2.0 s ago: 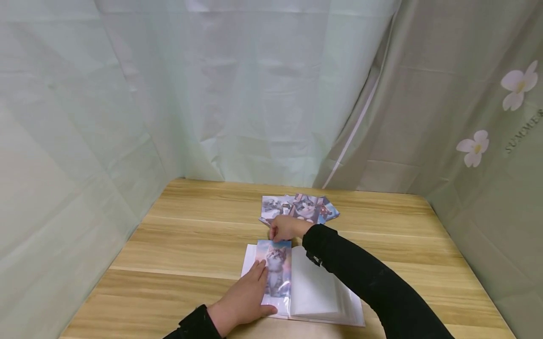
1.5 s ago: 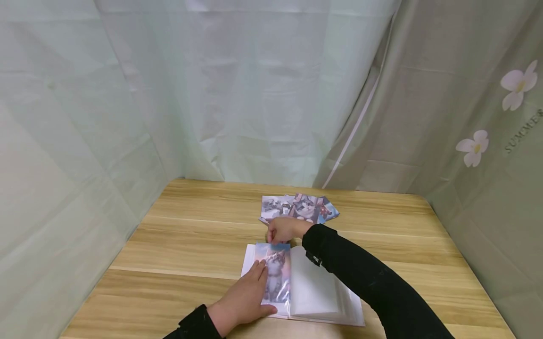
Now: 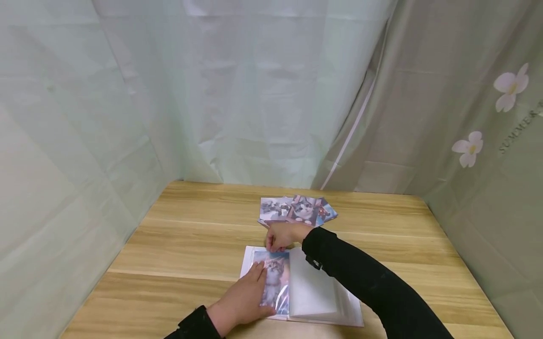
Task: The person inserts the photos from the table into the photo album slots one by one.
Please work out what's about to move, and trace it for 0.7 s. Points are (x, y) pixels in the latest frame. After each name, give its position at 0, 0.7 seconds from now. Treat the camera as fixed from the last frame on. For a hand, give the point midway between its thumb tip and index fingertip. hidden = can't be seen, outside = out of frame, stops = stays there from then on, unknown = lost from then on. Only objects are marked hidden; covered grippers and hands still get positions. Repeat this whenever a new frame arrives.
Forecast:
right hand: (261, 253) (281, 222)

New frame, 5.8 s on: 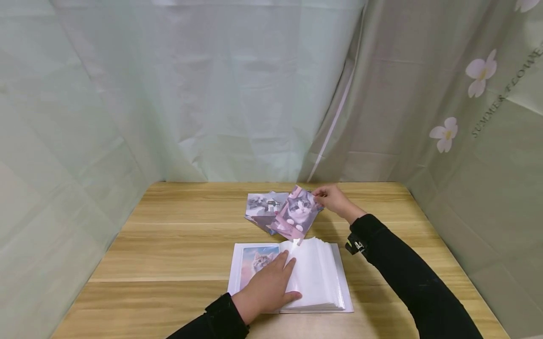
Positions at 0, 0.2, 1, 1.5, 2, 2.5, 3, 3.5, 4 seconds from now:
pink photo of grey and white cat: (297, 214) (301, 218) (302, 219) (300, 220) (299, 225) (299, 236) (300, 245) (301, 255) (301, 262)
right hand: (304, 198) (306, 199) (302, 198) (299, 198) (295, 202) (293, 213) (294, 220) (293, 228) (294, 234)

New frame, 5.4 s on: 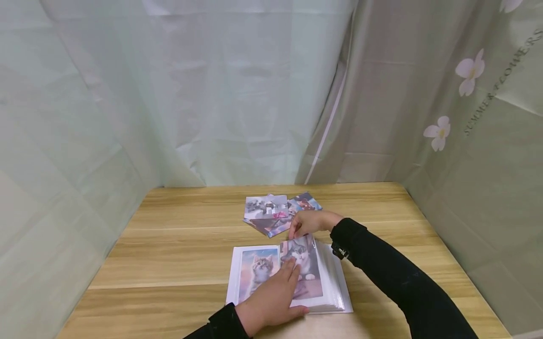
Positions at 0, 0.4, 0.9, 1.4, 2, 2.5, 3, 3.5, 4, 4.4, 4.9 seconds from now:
right hand: (284, 240) (285, 244) (286, 246) (285, 245) (287, 236) (288, 224) (292, 222) (295, 223) (297, 224) (298, 225) (299, 221)

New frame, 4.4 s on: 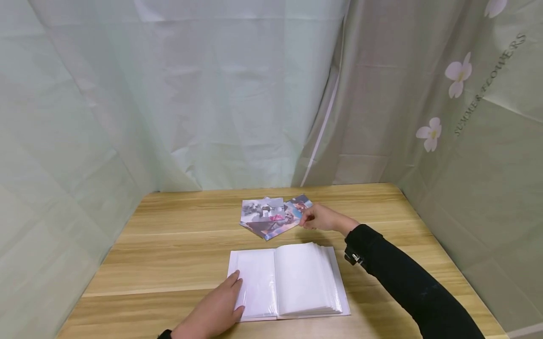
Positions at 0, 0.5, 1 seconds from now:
right hand: (294, 227) (295, 223) (287, 207)

